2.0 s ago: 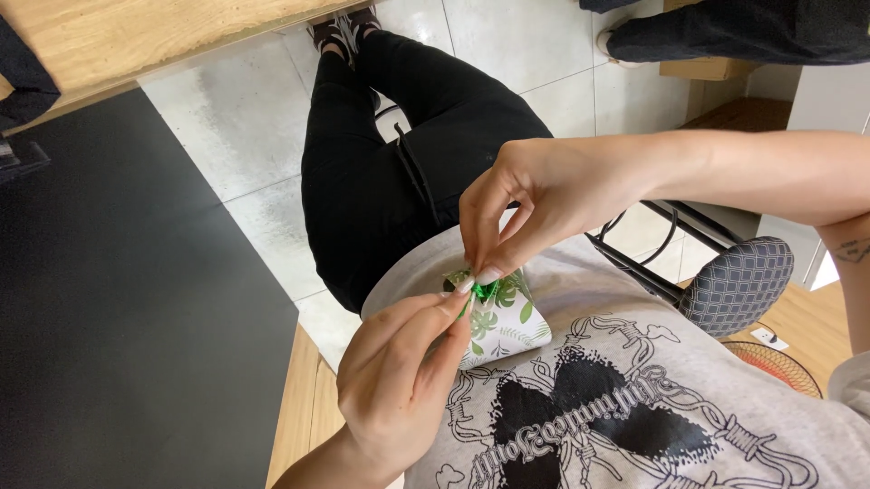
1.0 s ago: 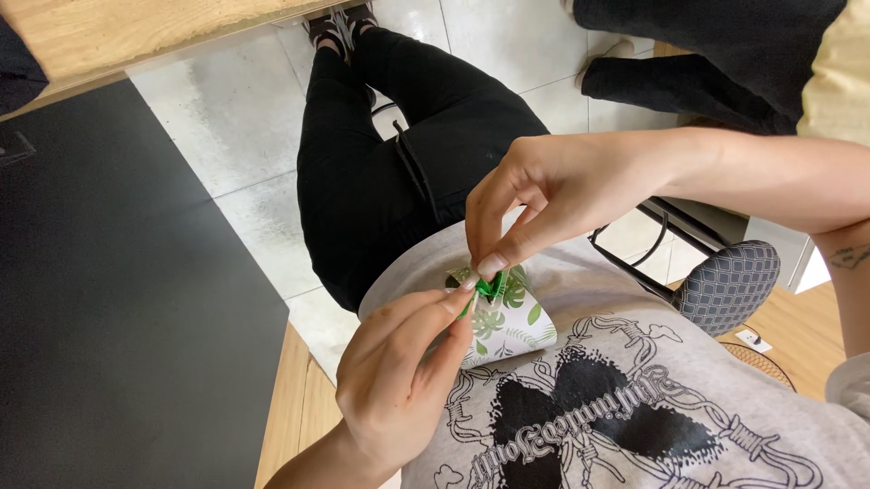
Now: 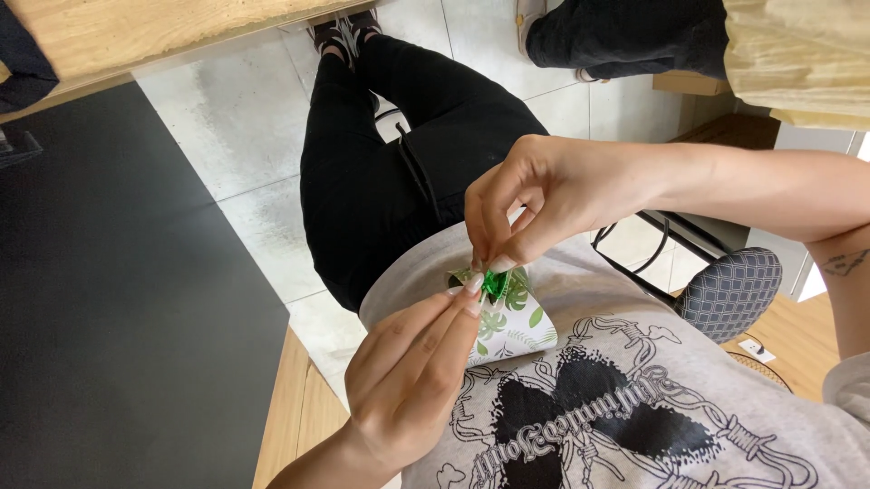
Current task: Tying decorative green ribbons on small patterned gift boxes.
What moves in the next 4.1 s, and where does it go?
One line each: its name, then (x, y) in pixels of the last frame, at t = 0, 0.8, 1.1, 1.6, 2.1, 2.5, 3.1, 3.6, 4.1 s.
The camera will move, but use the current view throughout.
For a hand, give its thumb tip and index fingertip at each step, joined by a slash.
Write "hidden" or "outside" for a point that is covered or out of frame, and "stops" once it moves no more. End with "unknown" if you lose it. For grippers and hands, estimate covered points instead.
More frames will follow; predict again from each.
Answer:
leaf-patterned gift box: (507, 319) (504, 318) (504, 317) (503, 316) (495, 296) (451, 212) outside outside hidden
green ribbon: (492, 285) (494, 282) (496, 281) (488, 277) (477, 256) (406, 184) outside outside hidden
left hand: (489, 318)/(473, 309) (479, 316)/(439, 327) (477, 320)/(435, 332) (469, 313)/(440, 316) (509, 349)/(412, 233) (468, 289)/(370, 164) outside outside unknown
right hand: (504, 263)/(511, 269) (511, 254)/(527, 253) (514, 253)/(533, 251) (517, 256)/(505, 257) (555, 330)/(445, 251) (500, 270)/(438, 126) (614, 170)/outside outside unknown

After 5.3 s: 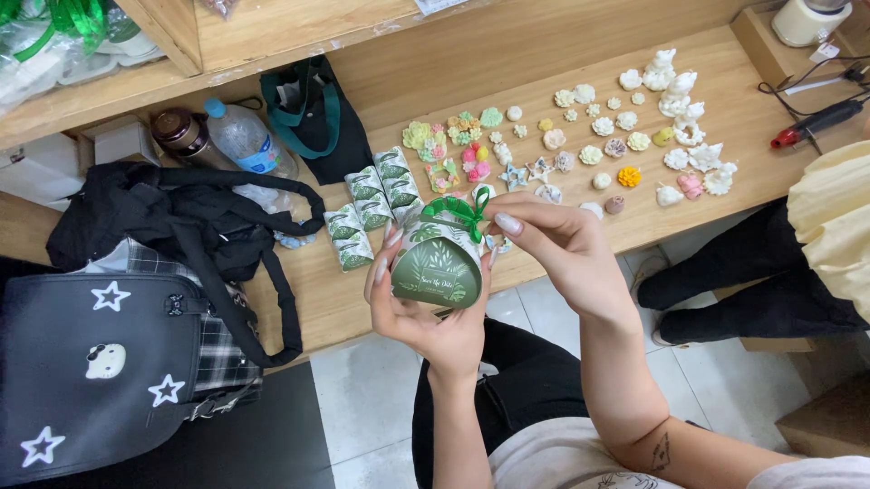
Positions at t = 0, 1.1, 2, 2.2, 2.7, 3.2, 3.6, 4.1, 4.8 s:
leaf-patterned gift box: (438, 261) (461, 266) (432, 263) (438, 263) (420, 257) (428, 268) (417, 260) stops
green ribbon: (459, 209) (496, 223) (448, 233) (440, 240) (441, 234) (433, 264) (419, 263) stops
left hand: (494, 255)/(387, 269) (491, 270)/(482, 301) (479, 265)/(375, 277) (469, 270)/(380, 251) (451, 267)/(388, 252) (445, 276)/(413, 266) (446, 271)/(414, 257) (428, 268)/(421, 263) (407, 266)/(403, 260)
right hand: (508, 225)/(487, 218) (524, 211)/(530, 211) (529, 217)/(520, 187) (494, 231)/(487, 191) (456, 258)/(442, 208) (445, 267)/(439, 251) (445, 263)/(441, 258) (439, 259)/(430, 251) (440, 262)/(426, 252)

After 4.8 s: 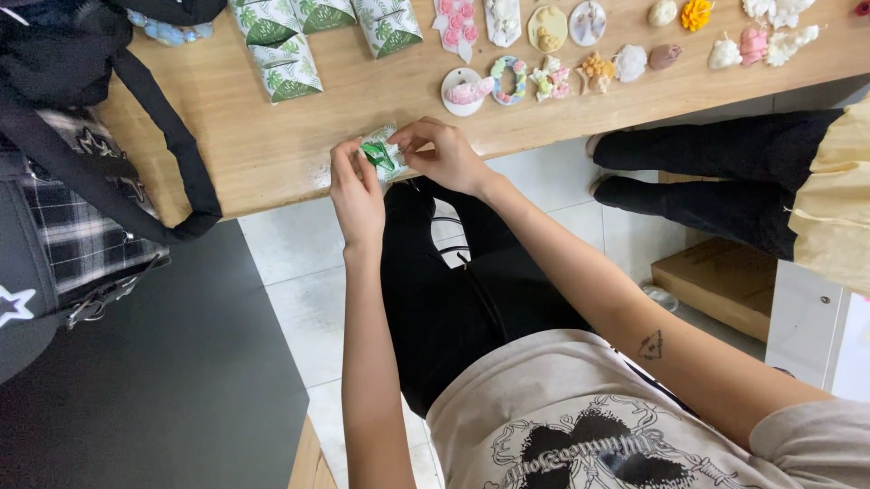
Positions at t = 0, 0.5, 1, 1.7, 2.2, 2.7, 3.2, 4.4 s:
leaf-patterned gift box: (382, 155) (377, 158) (377, 161) (444, 237) (471, 290) (479, 301) (478, 295) (467, 283)
green ribbon: (378, 155) (372, 153) (373, 159) (421, 205) (452, 262) (459, 274) (469, 246) (465, 232)
left hand: (362, 156)/(356, 146) (386, 174)/(340, 155) (404, 167)/(343, 140) (429, 231)/(399, 175) (468, 287)/(460, 247) (478, 304)/(472, 257) (477, 301)/(474, 253) (469, 298)/(460, 250)
right hand: (410, 157)/(393, 140) (403, 156)/(389, 137) (400, 167)/(389, 151) (453, 190)/(433, 174) (497, 254)/(465, 251) (517, 274)/(480, 274) (504, 208)/(487, 200) (507, 172)/(493, 171)

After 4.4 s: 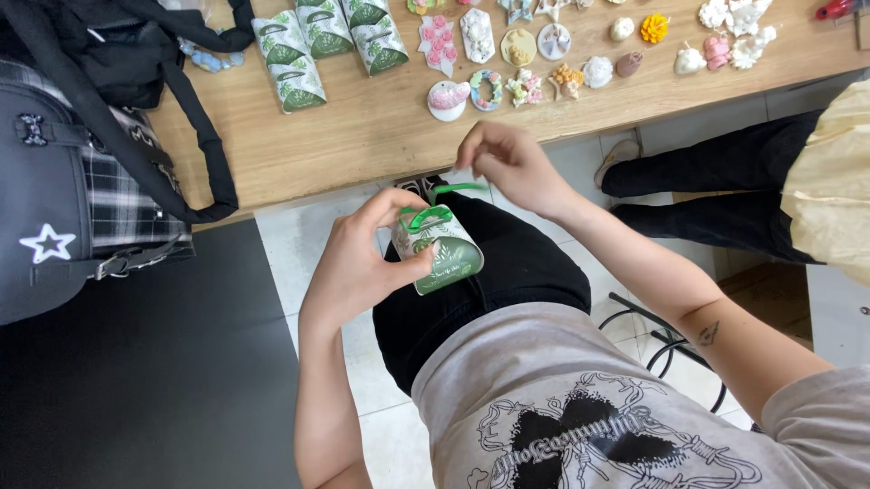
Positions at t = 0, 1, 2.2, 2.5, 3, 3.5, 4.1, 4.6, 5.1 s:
leaf-patterned gift box: (439, 247) (412, 172) (418, 177) (414, 177) (420, 183) (426, 176) (423, 170) stops
green ribbon: (438, 206) (393, 162) (395, 155) (398, 151) (414, 148) (408, 148) (398, 149) stops
left hand: (436, 253)/(427, 212) (420, 186)/(379, 151) (397, 164)/(393, 172) (392, 159)/(389, 164) (411, 160)/(415, 156) (416, 159)/(418, 160) (405, 155)/(407, 156) (404, 154)/(399, 156) (401, 161)/(395, 160)
right hand: (478, 162)/(465, 161) (424, 156)/(419, 142) (410, 162)/(411, 158) (419, 159)/(416, 153) (418, 148)/(413, 146) (411, 132)/(409, 134) (414, 136)/(415, 136) (410, 140)/(411, 139) (416, 158)/(414, 153)

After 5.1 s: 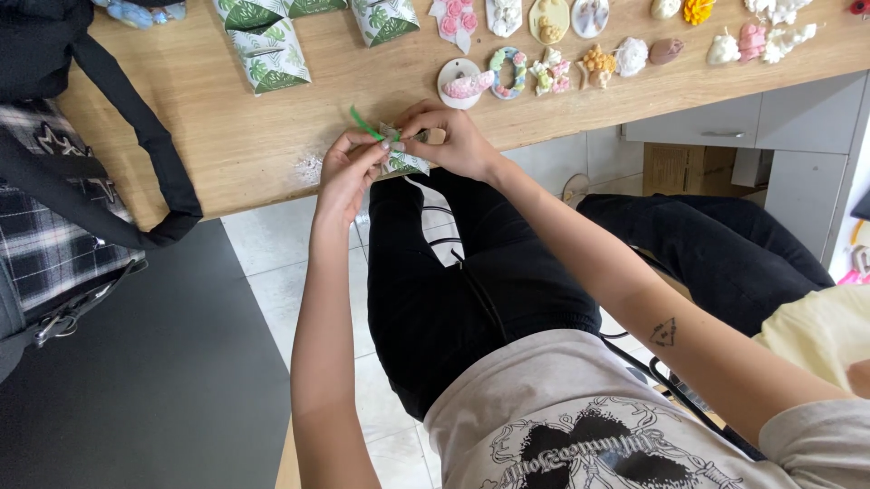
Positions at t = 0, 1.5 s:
green ribbon: (375, 132) (387, 158)

